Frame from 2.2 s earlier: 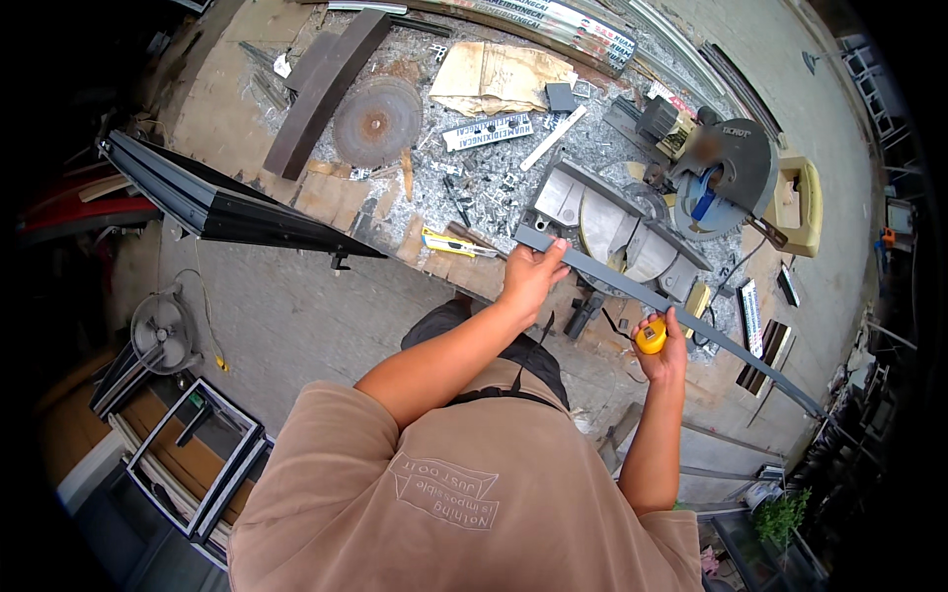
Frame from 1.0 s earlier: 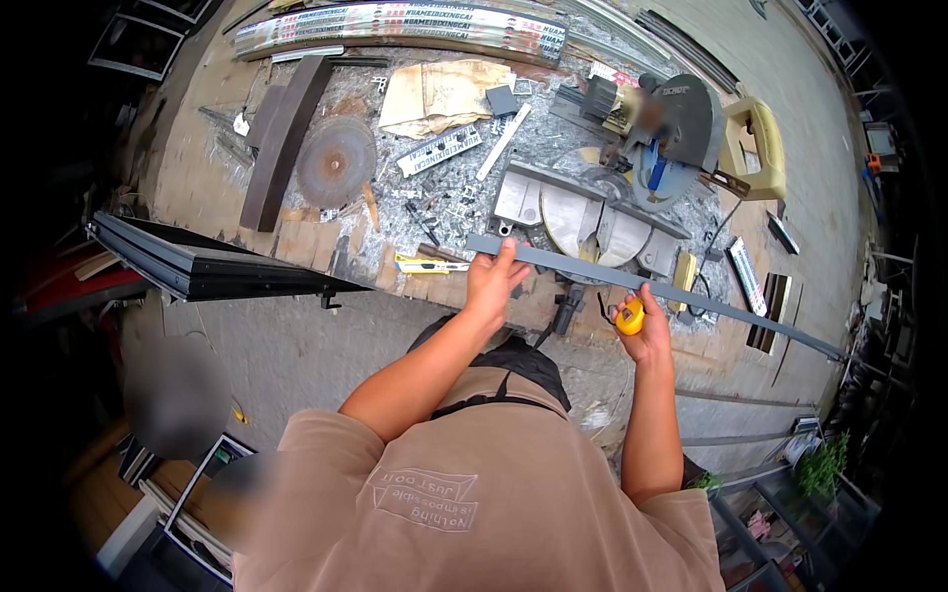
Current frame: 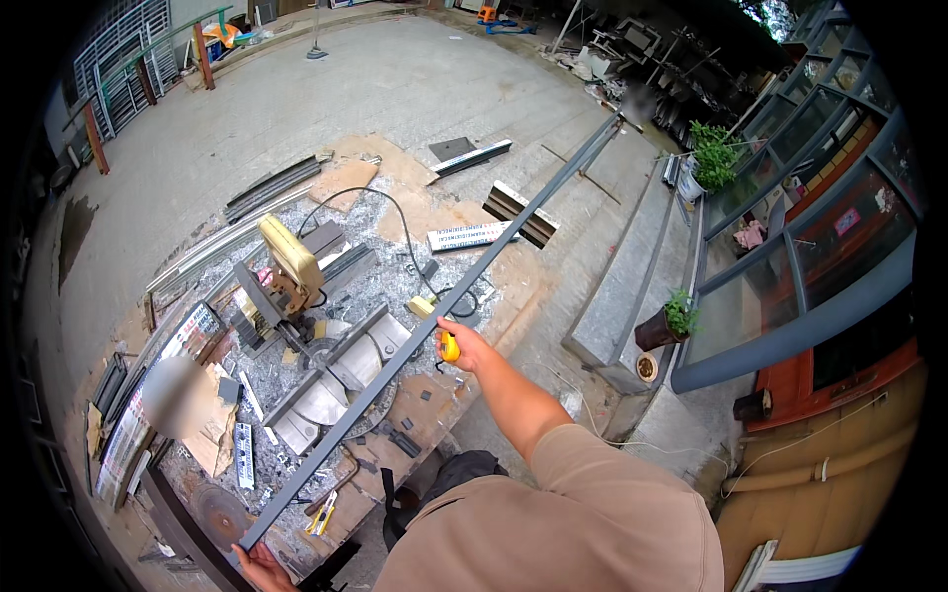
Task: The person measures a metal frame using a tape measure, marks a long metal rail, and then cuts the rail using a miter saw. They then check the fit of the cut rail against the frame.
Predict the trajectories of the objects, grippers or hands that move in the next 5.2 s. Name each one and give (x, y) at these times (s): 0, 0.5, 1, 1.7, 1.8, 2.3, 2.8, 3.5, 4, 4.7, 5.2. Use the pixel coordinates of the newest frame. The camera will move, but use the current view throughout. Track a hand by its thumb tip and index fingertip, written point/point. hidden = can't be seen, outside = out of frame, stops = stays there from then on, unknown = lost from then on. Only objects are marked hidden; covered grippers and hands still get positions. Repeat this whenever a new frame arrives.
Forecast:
long gray metal rail: (449, 302) (435, 299) (401, 336) (362, 377) (340, 393) (326, 384) (319, 375) stops
yellow tape measure: (447, 346) (430, 346) (369, 412) (430, 429) (442, 432) (428, 426) (388, 447) (375, 440) (407, 359) (329, 369) (320, 372)
left hand: (225, 557)/(234, 547) (222, 553)/(230, 541) (275, 475)/(286, 466) (243, 480)/(252, 472) (239, 479)/(247, 472) (227, 480)/(234, 474) (274, 470)/(277, 466) (356, 474)/(347, 472) (244, 518)/(245, 514) (217, 489)/(228, 487) (223, 489)/(231, 487)
right hand: (422, 311)/(420, 323) (415, 317)/(417, 328) (355, 381)/(358, 391) (405, 412)/(408, 420) (420, 414)/(423, 423) (402, 413)/(409, 422) (353, 445)/(368, 441) (370, 451)/(372, 433) (421, 350)/(428, 343) (338, 363)/(346, 352) (327, 366)/(336, 357)

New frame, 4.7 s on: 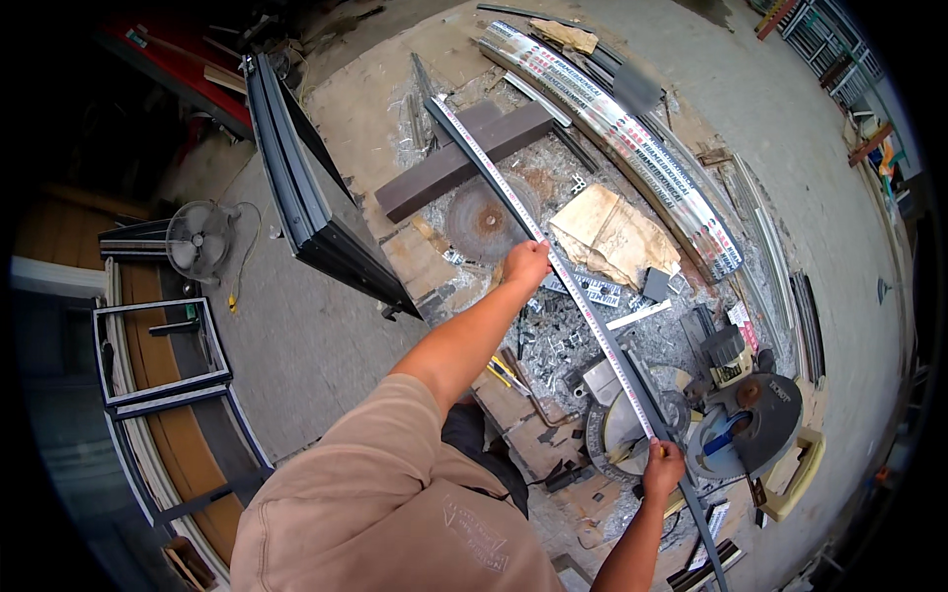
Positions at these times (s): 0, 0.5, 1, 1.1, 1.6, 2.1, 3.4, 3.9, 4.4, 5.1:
long gray metal rail: (610, 339) (610, 339) (613, 351) (613, 355) (598, 367) (582, 382) (599, 391) (601, 396) (609, 394) (626, 406)
left hand: (547, 243)/(548, 258) (546, 250)/(547, 260) (547, 258)/(554, 262) (549, 260)/(558, 262) (534, 259)/(542, 264) (525, 279)/(535, 281) (488, 213)/(499, 219) (480, 211)/(493, 218) (495, 233)/(495, 237) (489, 373)/(502, 365)

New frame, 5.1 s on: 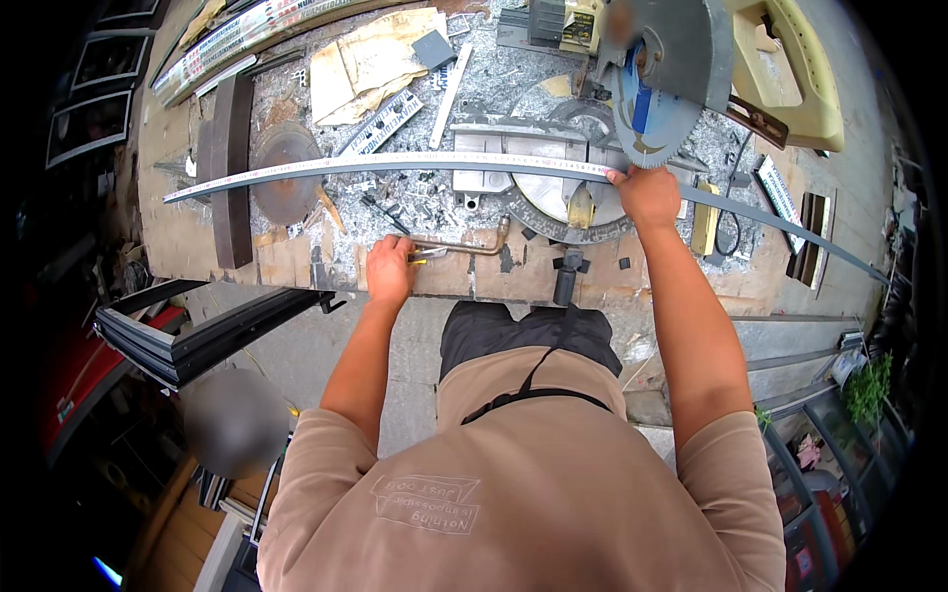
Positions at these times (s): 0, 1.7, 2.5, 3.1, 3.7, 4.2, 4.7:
yellow utility knife: (415, 259) (521, 233) stops
left hand: (411, 267)/(410, 251) (524, 180)/(536, 186) stops

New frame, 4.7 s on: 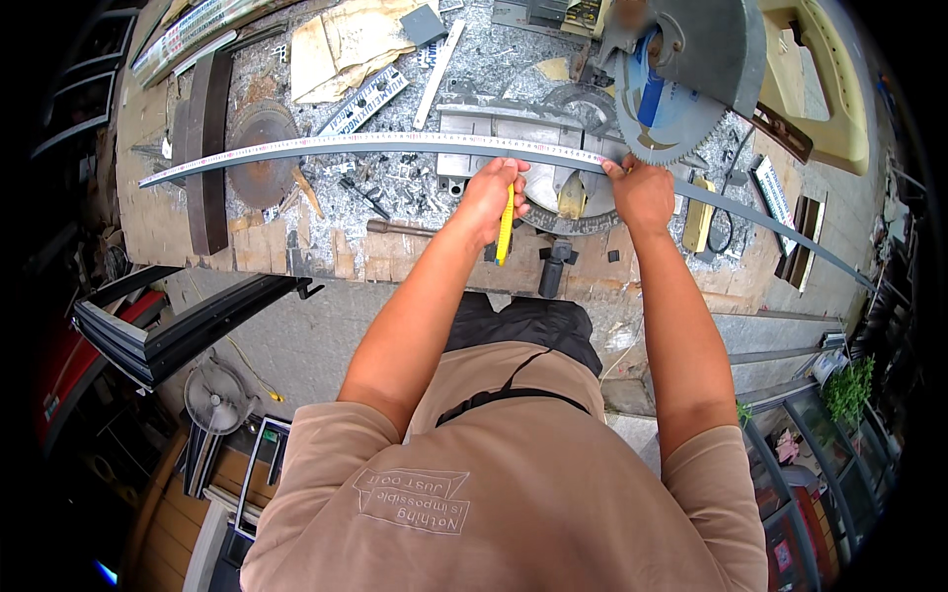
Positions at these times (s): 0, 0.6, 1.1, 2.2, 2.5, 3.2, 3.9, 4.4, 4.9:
yellow tape measure: (625, 169) (625, 170) (625, 171) (623, 165) (625, 165) (622, 159) (608, 148) (588, 259) (530, 284)
yellow utility knife: (507, 222) (509, 227) (507, 227) (429, 263) (414, 239) (425, 239) stops
left hand: (515, 163)/(527, 172) (515, 162)/(528, 171) (513, 163)/(527, 170) (477, 254)/(470, 241) (458, 257)/(460, 238) (424, 303)/(420, 290) (424, 348)/(423, 338) (419, 340)/(418, 330) (392, 334)/(393, 324)
right hand: (609, 163)/(629, 169) (607, 170)/(628, 172) (607, 168)/(628, 170) (607, 166)/(628, 165) (608, 164)/(630, 164) (606, 159)/(627, 158) (589, 155)/(606, 155) (558, 258)/(570, 255) (488, 289)/(514, 266)

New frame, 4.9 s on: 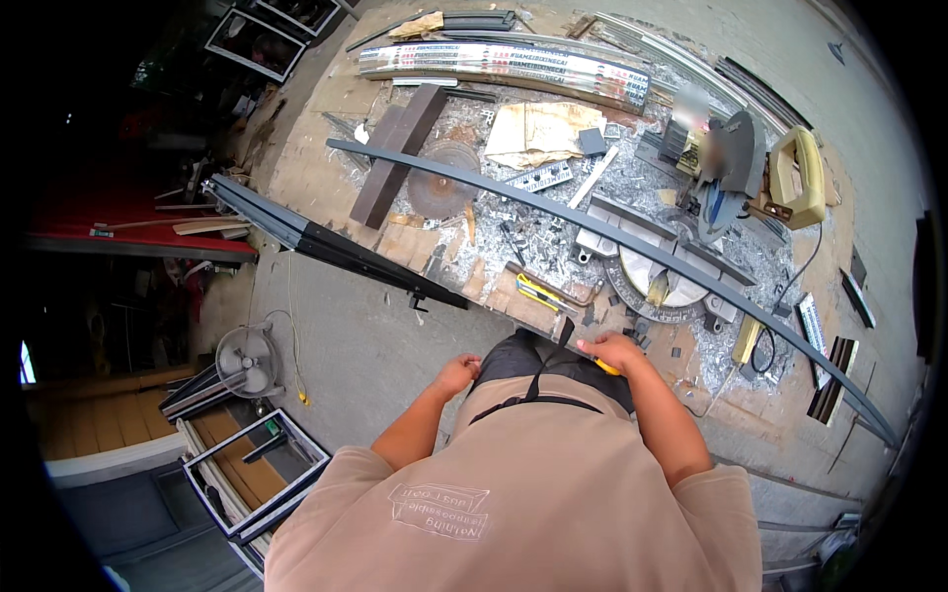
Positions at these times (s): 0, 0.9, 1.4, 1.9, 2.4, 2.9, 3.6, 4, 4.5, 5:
long gray metal rail: (628, 244) (623, 245) (709, 292) (704, 296) (709, 307) (719, 318) (653, 300) (670, 300) (691, 279) (718, 273)
yellow tape measure: (607, 364) (605, 325) stops
left hand: (480, 365)/(482, 360) (455, 183)/(462, 197) (449, 166)/(467, 171) (437, 178)/(454, 184) (412, 175)/(431, 181) (447, 186)/(468, 192) (452, 208)/(470, 212) (557, 254)/(577, 260) (529, 240)/(547, 221) (519, 240)/(549, 221)
right hand: (579, 348)/(600, 347) (597, 341)/(614, 321) (603, 355)/(614, 344) (676, 282)/(663, 286) (666, 276)/(655, 276) (715, 306)/(705, 305) (801, 375)/(792, 380) (657, 314)/(667, 273) (642, 304)/(653, 288) (651, 304)/(669, 289)

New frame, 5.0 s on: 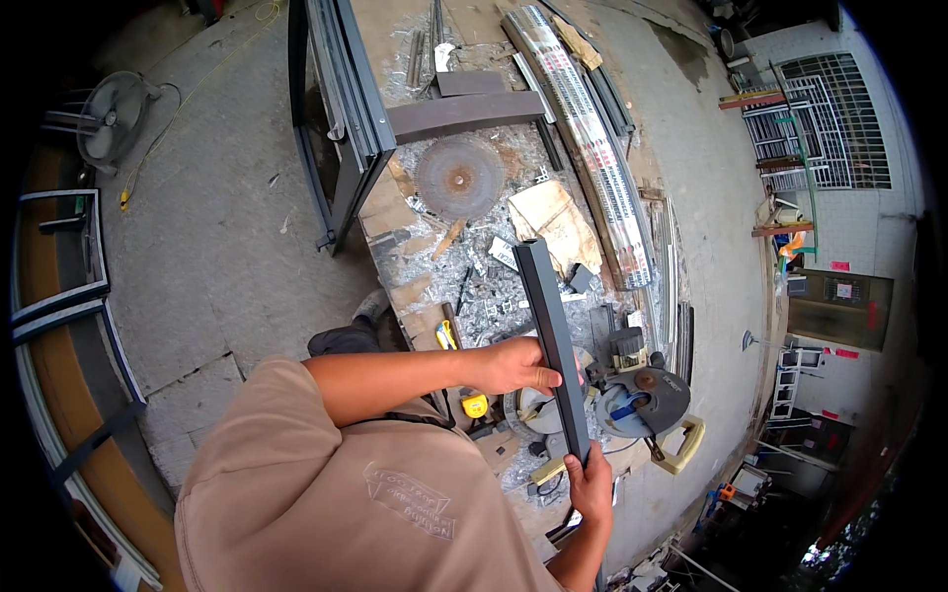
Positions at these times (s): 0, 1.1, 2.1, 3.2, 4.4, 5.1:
long gray metal rail: (576, 429) (574, 431) (573, 434) (564, 451) (565, 435) (562, 436)
left hand: (563, 383)/(578, 377) (560, 386)/(577, 377) (553, 382)/(571, 372) (523, 369)/(530, 364) (543, 382)/(557, 375) (539, 386)/(554, 379)
right hand: (568, 454)/(578, 449) (566, 460)/(577, 452) (559, 454)/(572, 447) (541, 452)/(553, 451) (551, 456)/(564, 448) (550, 461)/(563, 449)

